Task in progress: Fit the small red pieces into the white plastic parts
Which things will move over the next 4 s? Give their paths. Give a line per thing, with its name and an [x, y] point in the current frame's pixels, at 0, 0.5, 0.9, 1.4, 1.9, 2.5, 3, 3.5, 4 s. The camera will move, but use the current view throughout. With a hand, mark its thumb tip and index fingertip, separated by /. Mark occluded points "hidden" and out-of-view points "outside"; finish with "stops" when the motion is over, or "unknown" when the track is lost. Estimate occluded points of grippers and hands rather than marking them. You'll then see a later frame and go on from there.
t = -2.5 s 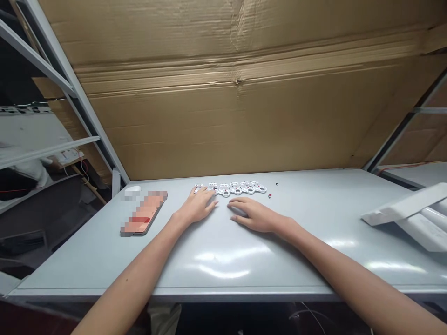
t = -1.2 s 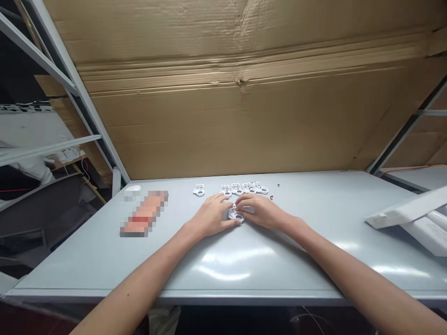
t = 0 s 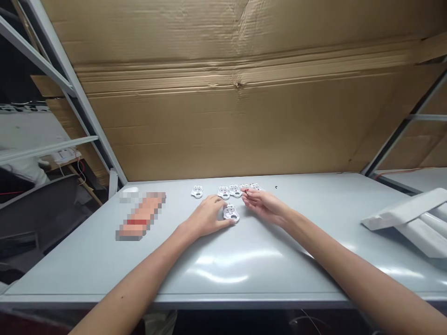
white plastic part: [231, 214] [232, 214] [223, 212] [210, 199] [208, 194] stops
white plastic part: [224, 193] [224, 193] [224, 193] [224, 193] [224, 193] [224, 193] [224, 195] [223, 207] [232, 217]
small red piece: [244, 193] [244, 192] [250, 186] [265, 195] [265, 198] [266, 202] [266, 202] [266, 202] hidden
left hand: [235, 222]/[228, 213] [238, 225]/[232, 212] [227, 219]/[222, 211] [213, 205]/[211, 195] [211, 202]/[211, 197] [218, 203]/[215, 194] [231, 213]/[230, 201] [228, 215]/[223, 205] [237, 227]/[237, 206]
right hand: [244, 195]/[243, 189] [245, 192]/[242, 189] [250, 184]/[245, 185] [268, 198]/[266, 199] [265, 204]/[259, 201] [237, 219]/[232, 214] [237, 218]/[232, 213] [237, 218]/[232, 210] [237, 215]/[231, 216]

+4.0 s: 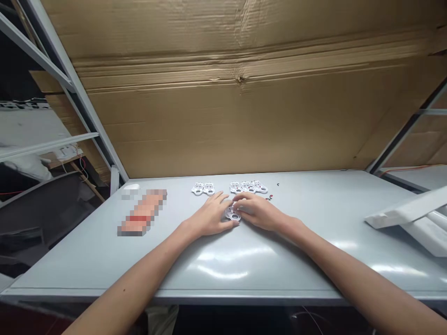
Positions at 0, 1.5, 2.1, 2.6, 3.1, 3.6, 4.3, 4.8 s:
white plastic part: [233, 214] [225, 202] [221, 189] stops
white plastic part: [236, 187] [236, 187] [236, 187] [236, 187] [236, 187] [237, 189] [238, 201] [233, 215]
small red piece: hidden [251, 183] [255, 193] [271, 195] hidden hidden hidden [275, 200]
left hand: [238, 224]/[238, 203] [229, 215]/[228, 212] [233, 205]/[230, 194] [237, 214]/[234, 210] [238, 217]/[234, 212] [236, 215]/[233, 211] [229, 210]/[228, 198] [236, 224]/[235, 208]
right hand: [238, 212]/[232, 213] [252, 186]/[249, 181] [249, 191]/[244, 185] [270, 193]/[272, 199] [246, 201]/[240, 192] [241, 207]/[233, 201] [242, 205]/[235, 201] [238, 213]/[230, 213]

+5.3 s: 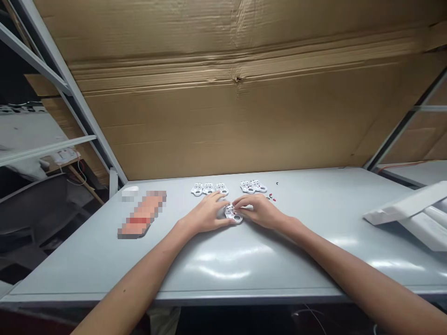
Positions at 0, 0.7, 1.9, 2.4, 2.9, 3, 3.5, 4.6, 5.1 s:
white plastic part: [233, 215] [234, 215] [232, 210] [231, 209] [233, 210] [233, 209] [237, 198] [233, 188] [233, 187]
small red piece: hidden [251, 182] [251, 192] [266, 199] hidden hidden hidden [265, 200] [265, 200]
left hand: [236, 224]/[233, 208] [237, 223]/[231, 209] [233, 218]/[229, 205] [232, 216]/[227, 204] [234, 217]/[233, 204] [232, 216]/[231, 203] [231, 216]/[231, 203] [230, 210]/[227, 195] [227, 209]/[227, 195]
right hand: [238, 210]/[233, 214] [248, 178]/[247, 185] [250, 187]/[248, 181] [270, 199]/[259, 195] [240, 215]/[229, 204] [239, 216]/[228, 206] [242, 205]/[233, 200] [232, 213]/[226, 199] [229, 213]/[228, 199]

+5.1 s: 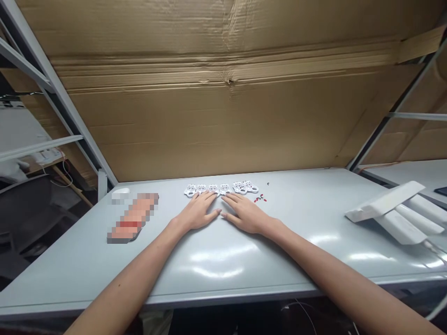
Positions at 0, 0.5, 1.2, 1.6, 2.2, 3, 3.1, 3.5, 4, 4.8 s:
white plastic part: [240, 188] [238, 187] [237, 196] [225, 210] stops
small red piece: hidden hidden hidden hidden hidden [231, 196] [236, 187] [241, 190] stops
left hand: [220, 210]/[219, 197] [220, 210]/[219, 196] [223, 214]/[223, 212] [214, 208]/[221, 208] [222, 217]/[224, 208] [229, 221]/[223, 215] [229, 221]/[223, 213] [227, 221]/[226, 208] stops
right hand: [221, 214]/[220, 200] [232, 206]/[230, 196] [238, 202]/[231, 199] [223, 221]/[219, 202] [229, 209]/[224, 212] [235, 195]/[230, 199] [239, 186]/[235, 187] [244, 191]/[241, 184] [244, 187]/[239, 185] [242, 188]/[238, 185]

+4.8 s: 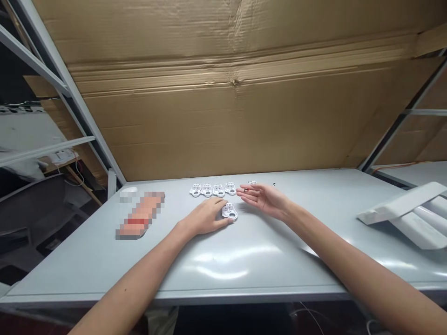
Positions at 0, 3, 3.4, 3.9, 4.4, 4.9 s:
white plastic part: [230, 212] hidden [241, 187] stops
white plastic part: [251, 182] [251, 182] [251, 182] [253, 185] [255, 186] [232, 203]
left hand: [233, 221]/[231, 208] [223, 212]/[223, 215] [221, 211]/[221, 217] [225, 212]/[223, 216] [224, 213]/[226, 212] [215, 202]/[222, 198]

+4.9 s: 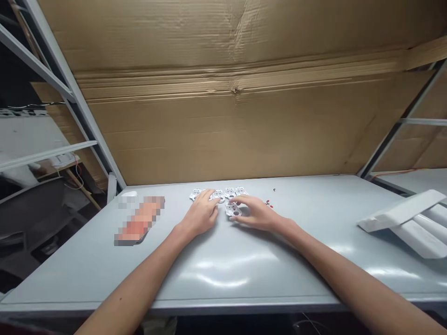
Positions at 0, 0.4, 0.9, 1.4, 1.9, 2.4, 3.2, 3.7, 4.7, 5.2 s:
white plastic part: [233, 210] [229, 218] [228, 218] [229, 218] [227, 217] [228, 217] [228, 216] [228, 216] [228, 216] hidden
left hand: [215, 208]/[222, 203] [218, 211]/[225, 208] [231, 229]/[230, 215] [232, 228]/[232, 213] [232, 226]/[228, 217] [232, 226]/[229, 215] [232, 226]/[230, 214] [232, 226]/[229, 215] [230, 225]/[227, 205] [210, 204]/[203, 195]
right hand: [233, 218]/[228, 206] [236, 215]/[231, 213] [235, 216]/[230, 220] [234, 213]/[228, 217] [238, 190]/[237, 195] [240, 195]/[237, 194] [237, 202]/[234, 197] [241, 194]/[237, 193] [249, 204]/[244, 199] [242, 203]/[237, 191]

